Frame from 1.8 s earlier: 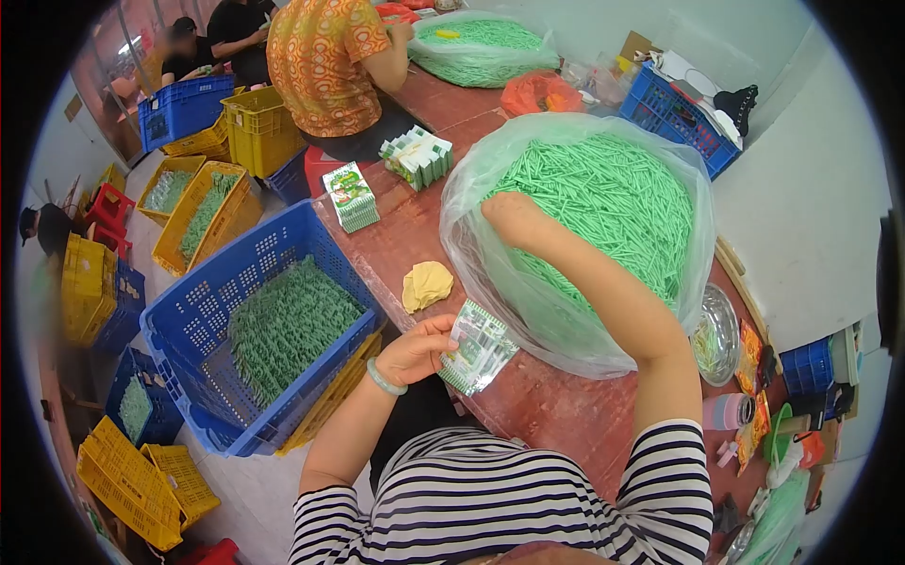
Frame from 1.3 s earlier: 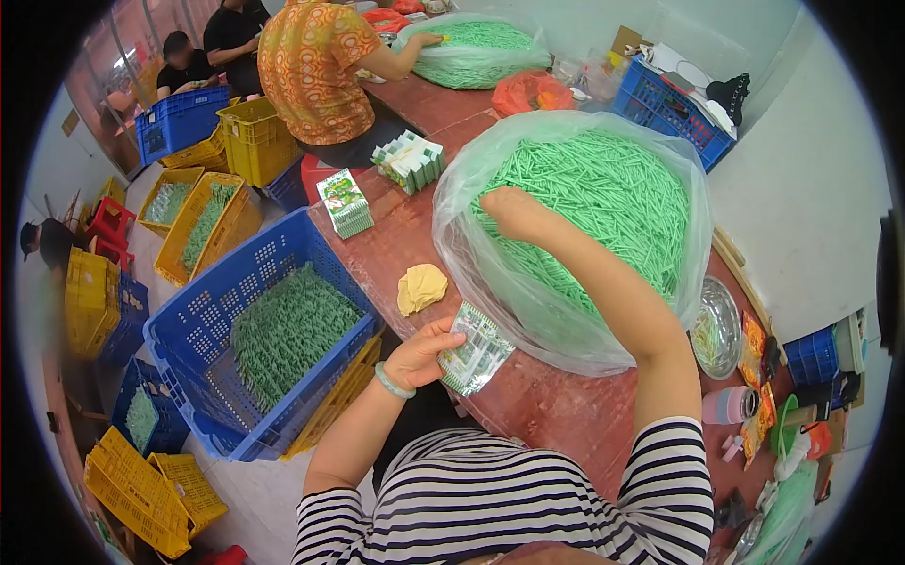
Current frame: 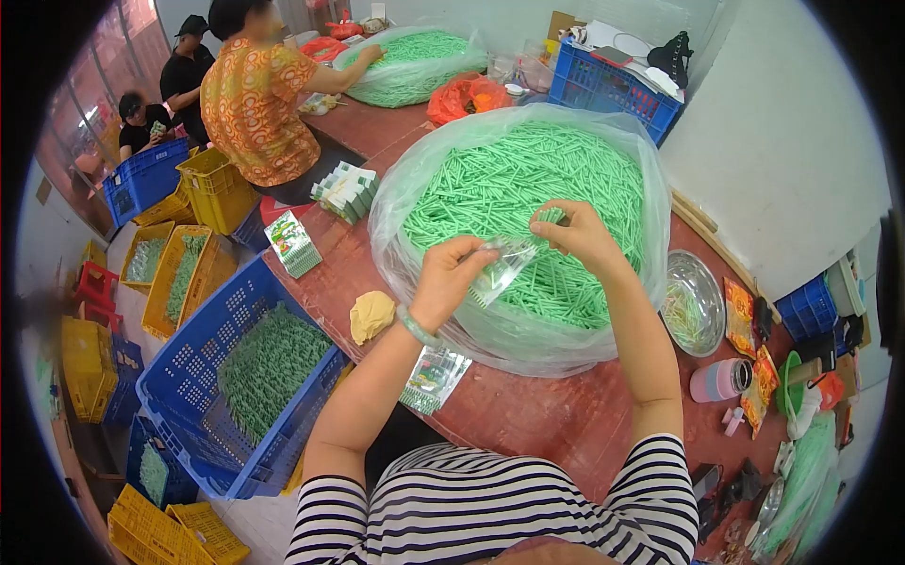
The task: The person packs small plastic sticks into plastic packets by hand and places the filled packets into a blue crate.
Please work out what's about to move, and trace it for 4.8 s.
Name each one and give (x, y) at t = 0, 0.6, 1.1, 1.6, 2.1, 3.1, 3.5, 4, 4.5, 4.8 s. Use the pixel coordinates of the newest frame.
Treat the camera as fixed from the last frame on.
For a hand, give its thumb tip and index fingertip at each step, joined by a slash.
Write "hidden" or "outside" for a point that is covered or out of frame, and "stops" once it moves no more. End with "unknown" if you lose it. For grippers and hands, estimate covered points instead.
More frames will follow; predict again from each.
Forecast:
silver and green plastic packet: (501, 271) (518, 262) (523, 268) (533, 267) (542, 245) (225, 338) hidden hidden hidden hidden
bunch of green plastic sticks: (549, 219) (584, 202) (559, 225) (552, 233) (540, 250) hidden hidden hidden hidden hidden
left hand: (494, 253)/(495, 256) (512, 248)/(513, 250) (518, 251)/(524, 251) (534, 245)/(544, 242) (525, 207)/(543, 212) (220, 337)/(220, 327) (211, 391)/(215, 396) (210, 364)/(208, 371) (374, 329)/(376, 300) (411, 297)/(425, 278)
right hand: (535, 229)/(535, 225) (576, 195)/(575, 190) (547, 227)/(546, 220) (547, 231)/(545, 226) (551, 236)/(542, 196) (395, 291)/(365, 264) (483, 248)/(473, 225) (480, 237)/(475, 232) (445, 250)/(446, 242) (447, 253)/(452, 246)

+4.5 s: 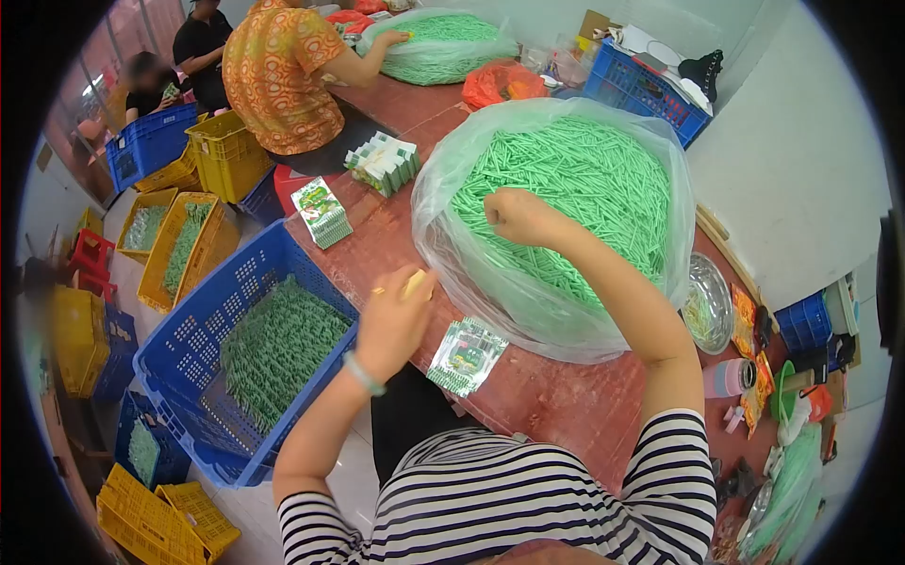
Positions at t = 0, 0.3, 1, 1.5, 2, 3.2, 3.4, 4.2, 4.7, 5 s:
silver and green plastic packet: (468, 355) (468, 355) (468, 355) (468, 355) (472, 356) (463, 355) (464, 355) (464, 351) (465, 338) (472, 297)
left hand: (426, 306)/(434, 275) (460, 274)/(479, 256) (461, 271)/(477, 259) (460, 354)/(441, 340) (457, 354)/(445, 345) (443, 345)/(446, 346) (444, 344)/(446, 345) (454, 339)/(466, 328) (461, 325)/(470, 313) (476, 291)/(481, 282)
right hand: (495, 230)/(496, 222) (496, 234)/(500, 226) (482, 251)/(474, 229) (484, 231)/(471, 222) (520, 203)/(509, 199) (494, 235)/(494, 230) (497, 244)/(494, 238) (516, 205)/(509, 202) (522, 209)/(518, 200) (543, 211)/(544, 209)

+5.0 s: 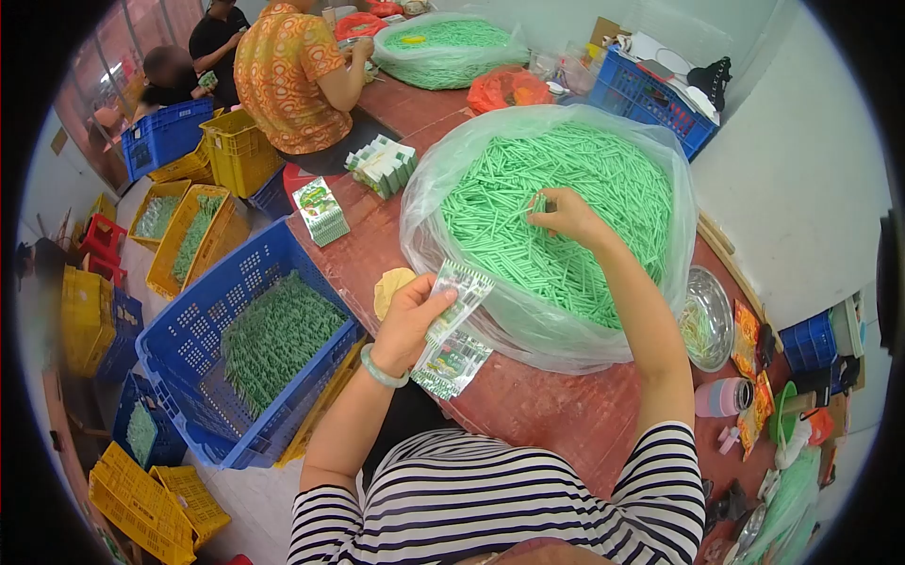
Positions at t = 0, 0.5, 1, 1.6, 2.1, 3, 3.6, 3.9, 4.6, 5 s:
silver and green plastic packet: (454, 299) (508, 262) (541, 255) (570, 261) (586, 251) (403, 283) hidden hidden hidden hidden
bunch of green plastic sticks: (539, 206) (573, 228) (626, 206) (600, 222) (580, 255) hidden hidden hidden hidden hidden
left hand: (453, 293)/(460, 285) (503, 250)/(504, 243) (533, 242)/(531, 247) (563, 243)/(569, 246) (576, 213)/(587, 223) (408, 283)/(413, 252) (219, 361)/(218, 363) (231, 356)/(226, 364) (440, 362)/(427, 345) (440, 359)/(429, 345)
right hand: (532, 218)/(533, 216) (562, 240)/(560, 234) (606, 209)/(605, 205) (587, 234)/(586, 223) (603, 233)/(597, 182) (516, 262)/(498, 238) (540, 215)/(534, 202) (519, 220)/(513, 212) (485, 242)/(477, 242) (478, 242)/(471, 242)

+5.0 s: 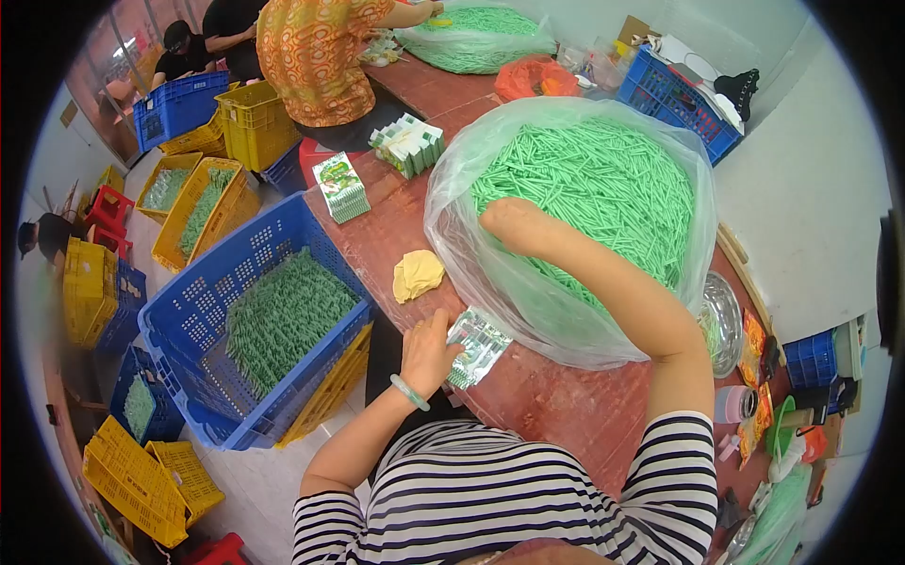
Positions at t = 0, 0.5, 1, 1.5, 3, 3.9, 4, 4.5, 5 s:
silver and green plastic packet: (475, 347) (477, 349) (466, 346) (480, 328) (576, 272) (621, 239) (621, 238) (621, 233) (594, 234)
bunch of green plastic sticks: hidden hidden hidden (530, 206) (644, 228) (640, 222) (628, 240) (629, 238) (601, 240)
left hand: (459, 346)/(449, 332) (455, 342)/(457, 326) (450, 337)/(461, 328) (471, 318)/(483, 309) (583, 256)/(586, 261) (629, 208)/(638, 217) (628, 207)/(635, 215) (638, 227)/(639, 225) (607, 235)/(611, 227)
right hand: (506, 229)/(498, 228) (507, 225)/(498, 222) (518, 227)/(509, 223) (526, 221)/(530, 214) (632, 232)/(634, 223) (645, 225)/(632, 191) (670, 205)/(661, 173) (646, 216)/(645, 196) (639, 215)/(629, 194)

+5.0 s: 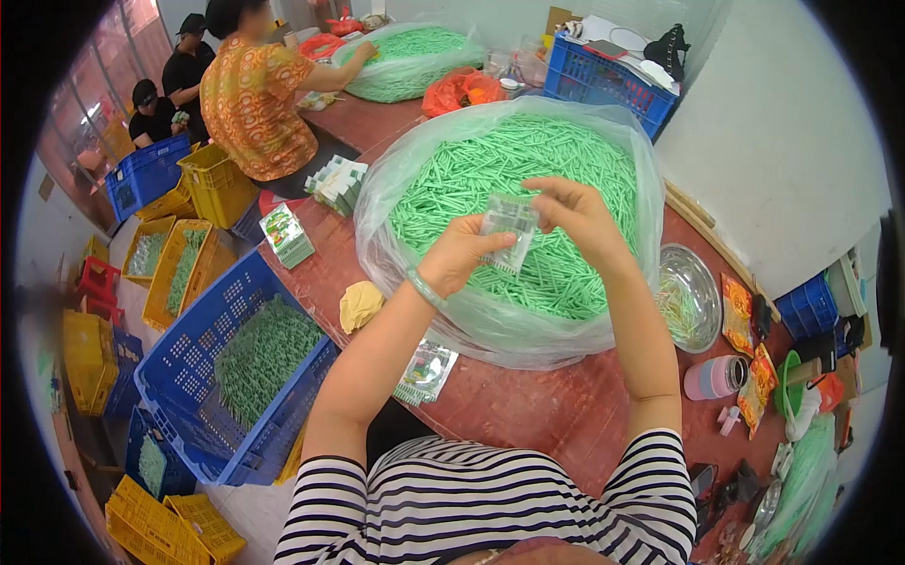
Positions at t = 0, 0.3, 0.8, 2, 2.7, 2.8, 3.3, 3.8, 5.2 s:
silver and green plastic packet: (506, 234) (430, 238) (399, 284) (453, 294) (473, 299) (474, 298) (446, 287) (302, 330) hidden
bunch of green plastic sticks: (506, 240) (430, 246) (397, 293) (448, 303) (467, 308) (468, 307) hidden hidden hidden
single green plastic stick: hidden hidden hidden (498, 252) (483, 281) hidden hidden hidden hidden
left hand: (512, 233)/(519, 224) (405, 214)/(437, 215) (385, 276)/(404, 268) (435, 276)/(452, 279) (460, 282)/(473, 288) (460, 277)/(475, 282) (434, 271)/(449, 261) (319, 334)/(314, 305) (365, 352)/(356, 344)
right hand: (537, 205)/(526, 187) (515, 211)/(507, 203) (502, 238)/(489, 230) (527, 251)/(520, 247) (494, 274)/(493, 269) (488, 274)/(488, 268) (465, 270)/(453, 229) (326, 332)/(282, 313) (434, 252)/(427, 249)

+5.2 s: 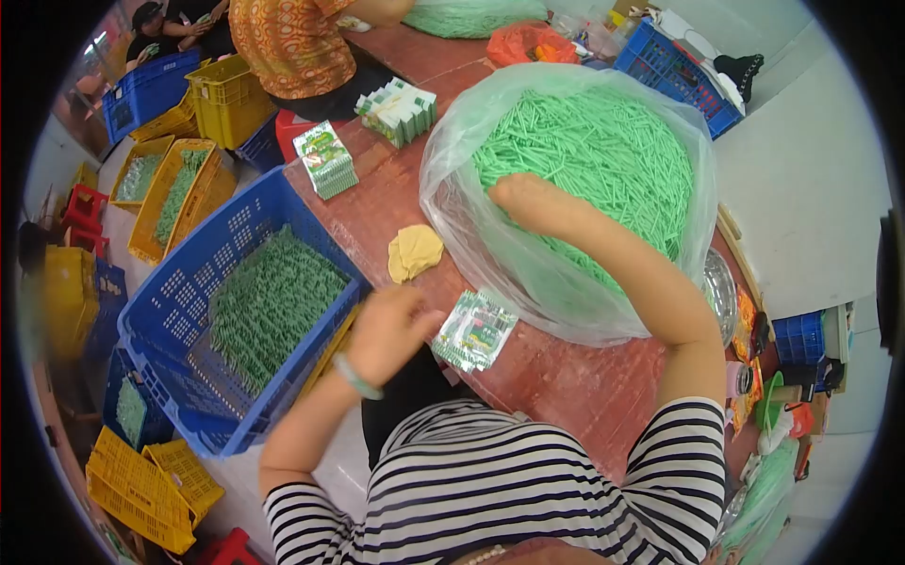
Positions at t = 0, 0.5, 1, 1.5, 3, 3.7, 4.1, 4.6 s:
silver and green plastic packet: (475, 331) (481, 330) (478, 329) (485, 331) (572, 259) (620, 220) (627, 207) (620, 201)
bunch of green plastic sticks: hidden hidden hidden (529, 186) (660, 215) (657, 194) (642, 208) (632, 207)
left hand: (432, 312)/(421, 301) (467, 331)/(462, 319) (449, 321)/(448, 303) (485, 323)/(464, 308) (583, 249)/(582, 246) (630, 192)/(638, 198) (637, 185)/(643, 189) (632, 184)/(634, 190)
right hand: (516, 208)/(509, 203) (522, 205)/(511, 201) (533, 203)/(514, 196) (538, 198)/(522, 186) (655, 216)/(652, 209) (656, 196)/(651, 180) (667, 181)/(654, 151) (652, 194)/(650, 165)

